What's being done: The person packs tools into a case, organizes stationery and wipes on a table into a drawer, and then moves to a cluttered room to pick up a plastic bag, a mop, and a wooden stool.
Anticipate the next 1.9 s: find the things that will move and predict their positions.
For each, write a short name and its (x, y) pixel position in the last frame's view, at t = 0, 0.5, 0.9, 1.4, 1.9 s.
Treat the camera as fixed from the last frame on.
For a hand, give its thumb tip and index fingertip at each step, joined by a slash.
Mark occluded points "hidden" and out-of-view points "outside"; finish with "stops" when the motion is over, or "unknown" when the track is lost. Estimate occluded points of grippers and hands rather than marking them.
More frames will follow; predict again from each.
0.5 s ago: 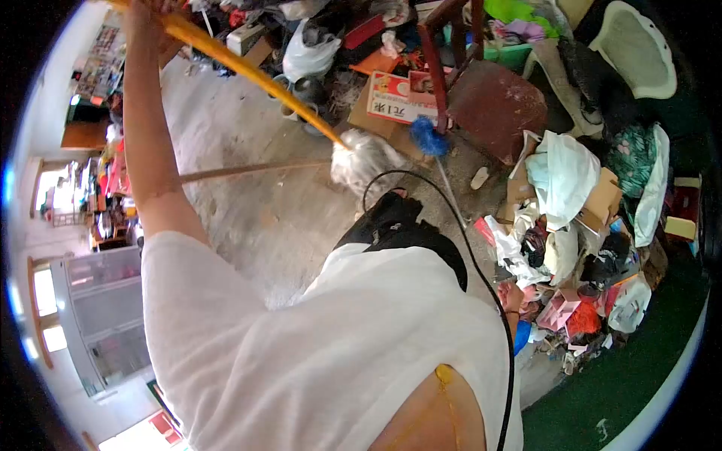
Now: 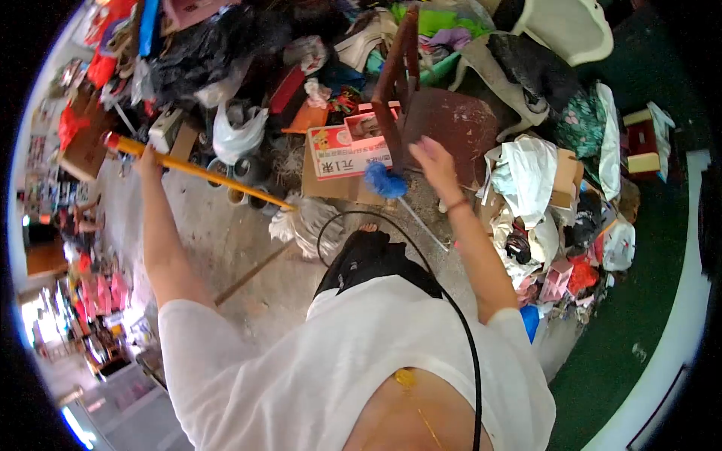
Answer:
mop with yellow handle: (231, 185) (238, 154) (233, 160) stops
red-brown wooden stool with backrest: (438, 122) (438, 126) (432, 148) (421, 202) (419, 197)
left hand: (150, 140)/(146, 144) (212, 127)/(213, 129) (303, 107)/(307, 112) (359, 200)/(366, 204) (356, 189)/(366, 193)
right hand: (416, 148)/(423, 141) (371, 94)/(387, 94) (411, 198)/(413, 171) (441, 321)/(444, 296) (423, 294)/(425, 288)

